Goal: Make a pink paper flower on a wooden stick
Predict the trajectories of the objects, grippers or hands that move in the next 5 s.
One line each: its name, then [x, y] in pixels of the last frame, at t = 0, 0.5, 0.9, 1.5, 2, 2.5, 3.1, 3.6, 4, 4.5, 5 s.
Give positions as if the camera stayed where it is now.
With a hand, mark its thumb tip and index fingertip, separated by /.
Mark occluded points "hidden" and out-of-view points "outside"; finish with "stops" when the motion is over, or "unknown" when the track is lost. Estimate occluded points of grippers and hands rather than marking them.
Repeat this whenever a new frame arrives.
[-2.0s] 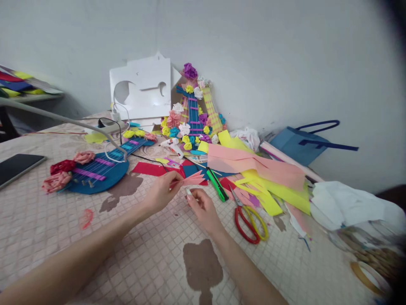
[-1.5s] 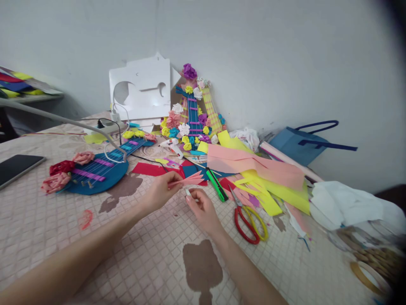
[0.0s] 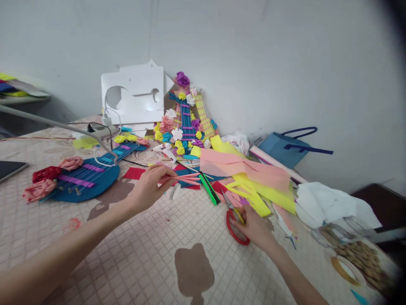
folded pink paper: [185, 179] [184, 175] [186, 179] [185, 182] [186, 186] [185, 188] [186, 189] [178, 181] [174, 189] [162, 195] [162, 195]
red and yellow scissors: [235, 219] [245, 212] [230, 222] [216, 210] [214, 209] [213, 209] [213, 209] [217, 215] [208, 214] [220, 219] [220, 219]
small clear tape roll: [173, 193] [173, 193] [173, 193] [173, 193] [173, 193] [173, 193] [173, 193] [173, 193] [173, 193] [184, 212] [189, 204]
left hand: [176, 179]/[176, 180] [179, 177]/[176, 178] [179, 179]/[178, 179] [180, 181]/[181, 182] [181, 184]/[182, 186] [181, 186]/[181, 188] [181, 187]/[182, 190] [176, 182]/[174, 184] [170, 191]/[168, 192] [180, 223]/[185, 217] [186, 209]/[186, 209]
right hand: [236, 219]/[241, 215] [246, 214]/[250, 208] [230, 228]/[229, 210] [218, 216]/[219, 205] [215, 213]/[219, 205] [214, 212]/[220, 206] [215, 214]/[219, 208] [222, 220]/[223, 212] [213, 221]/[211, 218] [197, 216]/[193, 215] [194, 206]/[198, 211]

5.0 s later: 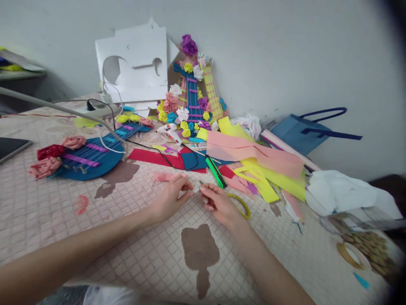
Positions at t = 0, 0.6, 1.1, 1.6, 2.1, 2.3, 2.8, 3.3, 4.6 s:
folded pink paper: [166, 177] [166, 177] [166, 177] [166, 177] [173, 177] [172, 177] [191, 174] [190, 177] [188, 180]
small clear tape roll: [197, 188] [195, 184] [195, 189] [268, 186] [258, 189] [255, 190] stops
left hand: [192, 192]/[191, 192] [193, 190]/[192, 190] [193, 191]/[192, 187] [170, 171]/[170, 166] [169, 176]/[171, 174] [168, 176]/[165, 176] [190, 176]/[184, 175] [189, 179]/[185, 177] [183, 173]/[186, 178]
right hand: [200, 189]/[204, 194] [201, 182]/[198, 188] [199, 183]/[199, 189] [261, 183]/[264, 185] [241, 171]/[240, 173] [218, 168]/[217, 171] [198, 176]/[200, 167] [201, 180]/[204, 166] [197, 182]/[195, 184]

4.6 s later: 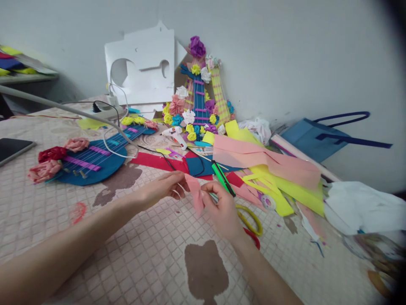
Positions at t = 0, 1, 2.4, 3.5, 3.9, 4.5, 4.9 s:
folded pink paper: [195, 193] [189, 198] [185, 187] [184, 182] [193, 190] [192, 191] [193, 187]
red and yellow scissors: [246, 222] [246, 222] [249, 202] [242, 189] stops
left hand: [189, 181]/[192, 187] [196, 195]/[191, 194] [191, 191]/[184, 193] [184, 194]/[183, 193] [188, 203]/[184, 207] [185, 203]/[182, 207] [186, 196]/[183, 203]
right hand: [204, 193]/[201, 195] [191, 199]/[193, 204] [251, 211]/[255, 203] [189, 196]/[190, 192] [195, 197]/[196, 198] [197, 195]/[196, 199] [198, 194]/[197, 192]

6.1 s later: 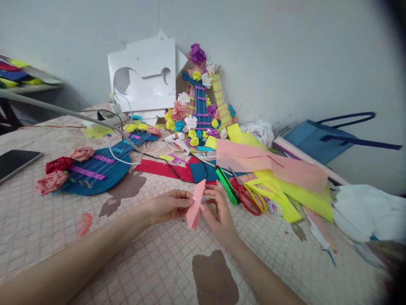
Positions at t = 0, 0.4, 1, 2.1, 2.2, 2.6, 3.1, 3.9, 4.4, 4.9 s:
left hand: [196, 202]/[193, 203] [194, 200]/[193, 199] [196, 199]/[193, 201] [192, 206]/[193, 209] [191, 205]/[196, 204] [189, 205]/[200, 198] [194, 207]/[195, 206] [191, 207]/[189, 213] [191, 211]/[188, 216] [189, 208]/[189, 213]
right hand: [203, 206]/[203, 194] [198, 214]/[197, 191] [200, 204]/[196, 196] [203, 204]/[197, 206] [202, 204]/[196, 206] [202, 204]/[197, 207] [202, 206]/[199, 209] stops

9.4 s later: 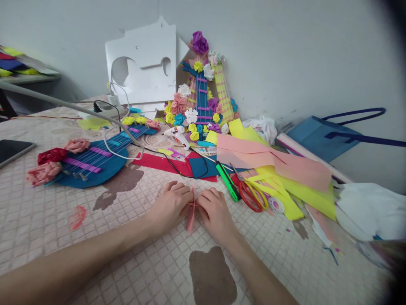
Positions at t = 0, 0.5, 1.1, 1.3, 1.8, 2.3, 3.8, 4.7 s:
thin wooden stick: [212, 159] [212, 159] [212, 159] [212, 159] [212, 159] [219, 162] [205, 187] [197, 207]
left hand: [188, 203]/[189, 210] [190, 204]/[187, 210] [186, 203]/[187, 206] [183, 203]/[185, 204] [185, 202]/[187, 204] [175, 194]/[187, 188] [190, 205]/[194, 201] [190, 200]/[189, 203]
right hand: [198, 204]/[197, 211] [195, 208]/[194, 209] [200, 203]/[199, 207] [202, 206]/[200, 205] [203, 205]/[203, 207] [236, 181]/[232, 182] [207, 200]/[208, 195] [205, 204]/[201, 207]

